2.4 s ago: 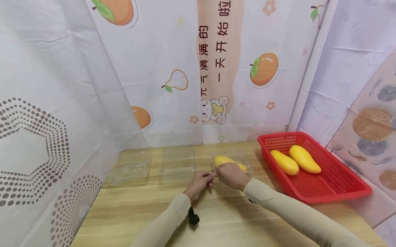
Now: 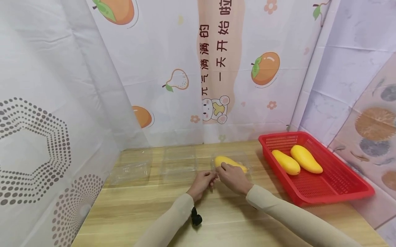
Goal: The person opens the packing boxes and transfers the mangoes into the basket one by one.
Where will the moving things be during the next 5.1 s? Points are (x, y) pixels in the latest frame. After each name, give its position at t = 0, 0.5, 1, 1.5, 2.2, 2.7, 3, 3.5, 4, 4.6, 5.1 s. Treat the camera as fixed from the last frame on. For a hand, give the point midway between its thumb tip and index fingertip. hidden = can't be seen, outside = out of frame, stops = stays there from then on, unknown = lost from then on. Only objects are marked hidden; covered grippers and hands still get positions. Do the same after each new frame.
right hand: (218, 175) (226, 173) (232, 175) (233, 173) (232, 172) (233, 171) (233, 169) (233, 160) (242, 146) (248, 136) (247, 136)

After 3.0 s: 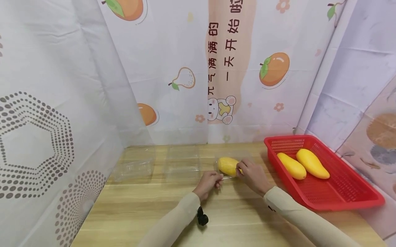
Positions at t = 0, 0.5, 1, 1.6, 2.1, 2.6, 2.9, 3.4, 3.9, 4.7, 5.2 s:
right hand: (237, 171) (238, 162) (247, 148) (253, 138) (252, 138) (249, 146) (249, 151) (249, 153) (249, 154) (248, 155) (245, 158)

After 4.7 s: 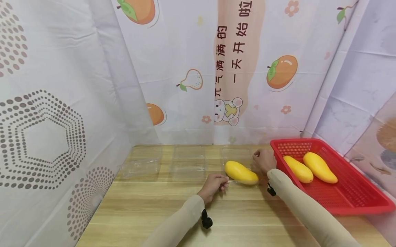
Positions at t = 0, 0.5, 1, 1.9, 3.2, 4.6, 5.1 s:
yellow mango: (241, 173) (241, 173) (241, 173) (240, 171) (241, 169) (243, 164) (245, 160)
right hand: (254, 157) (250, 160) (242, 168) (242, 178) (242, 175) (245, 170) (246, 166)

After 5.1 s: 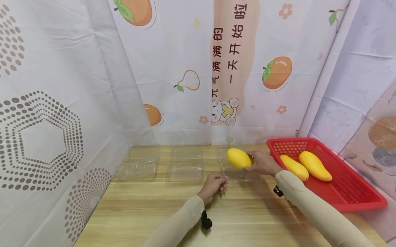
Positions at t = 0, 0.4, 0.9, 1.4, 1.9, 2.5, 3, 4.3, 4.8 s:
yellow mango: (242, 159) (243, 157) (245, 155) (248, 151) (251, 150) (256, 148) (263, 149) (279, 147) (288, 148)
right hand: (243, 165) (244, 163) (244, 161) (249, 157) (252, 156) (256, 153) (263, 155) (280, 152) (289, 152)

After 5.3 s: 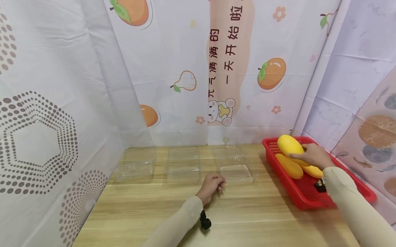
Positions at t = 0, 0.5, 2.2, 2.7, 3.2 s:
yellow mango: (293, 149) (299, 157) (315, 187) stops
right hand: (295, 153) (303, 162) (321, 191) stops

